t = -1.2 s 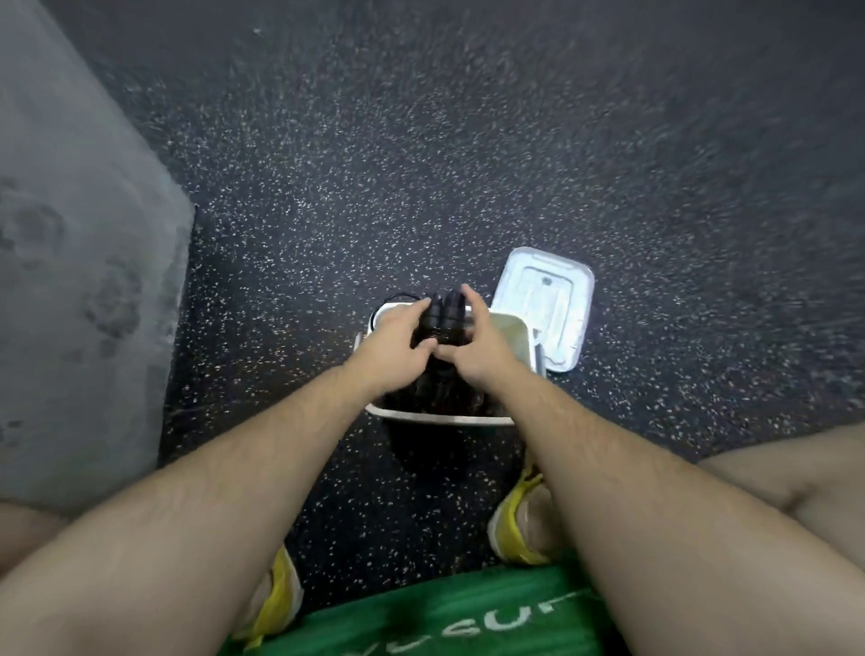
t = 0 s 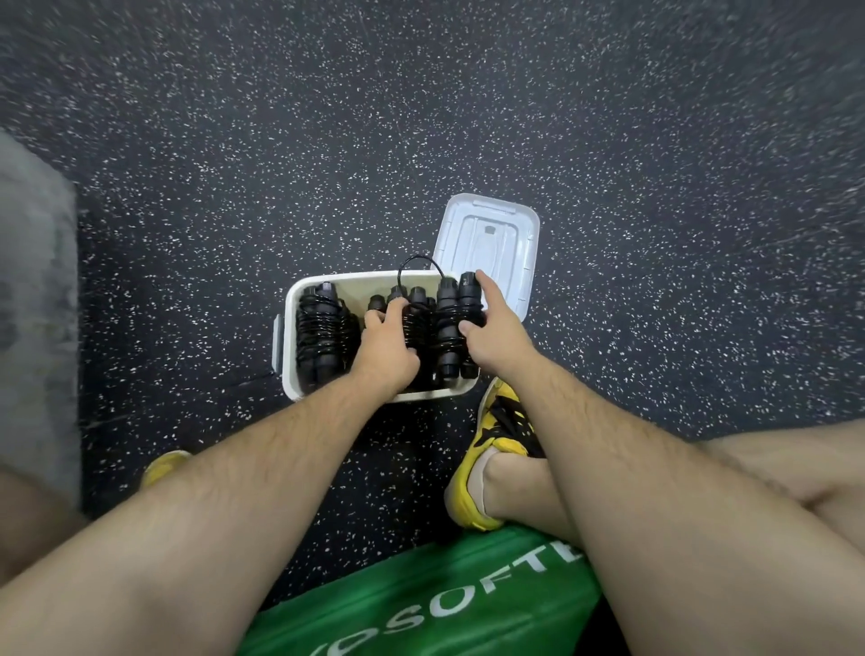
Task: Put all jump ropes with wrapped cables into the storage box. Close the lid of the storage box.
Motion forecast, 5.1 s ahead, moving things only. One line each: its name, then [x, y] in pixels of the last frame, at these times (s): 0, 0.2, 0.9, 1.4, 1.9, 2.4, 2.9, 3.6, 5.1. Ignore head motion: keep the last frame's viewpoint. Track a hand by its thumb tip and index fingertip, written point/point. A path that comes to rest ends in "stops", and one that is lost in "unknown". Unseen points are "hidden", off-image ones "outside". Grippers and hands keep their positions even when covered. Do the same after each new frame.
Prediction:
black jump rope with wrapped cable: [457, 327] [433, 330] [433, 334] [434, 340] [434, 340] [434, 340] [434, 340] [434, 340] hidden
black jump rope with wrapped cable: [408, 331] [379, 329] [375, 321] [372, 344] [372, 344] [372, 344] [372, 344] [372, 344] hidden
pale plastic storage box lid: [487, 254] [487, 254] [487, 254] [487, 254] [487, 254] [482, 257] [482, 129] [328, 12] [376, 332]
left hand: [408, 350]/[406, 304] [381, 342]/[366, 294] [432, 364]/[423, 303] [462, 150]/[455, 75] [493, 206]/[486, 174] [454, 260]/[434, 244] [447, 126]/[416, 118] [204, 126]/[176, 40] [302, 332]/[286, 336]
right hand: [465, 323]/[480, 270] [445, 321]/[454, 271] [425, 333]/[437, 291] [485, 124]/[476, 65] [498, 214]/[498, 179] [511, 280]/[531, 271] [532, 177]/[535, 139] [464, 8]/outside [463, 342]/[466, 330]

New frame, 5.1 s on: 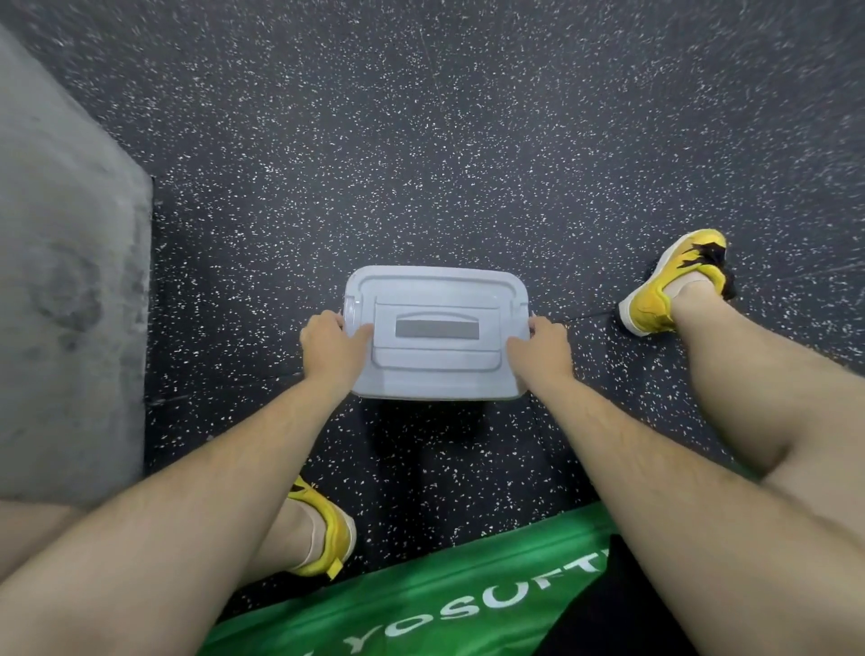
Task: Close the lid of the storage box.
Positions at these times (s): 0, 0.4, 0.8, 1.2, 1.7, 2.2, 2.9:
left hand: [366, 326]/[349, 329] [459, 339]/[432, 287] [468, 345]/[440, 292] [480, 355]/[462, 296] [502, 373]/[491, 308] [379, 360]/[353, 304] [367, 341]/[353, 337]
right hand: [519, 346]/[520, 335] [480, 323]/[529, 322] [483, 330]/[528, 320] [498, 334]/[535, 323] [509, 329]/[528, 328] [370, 356]/[366, 299] [349, 391]/[354, 304]

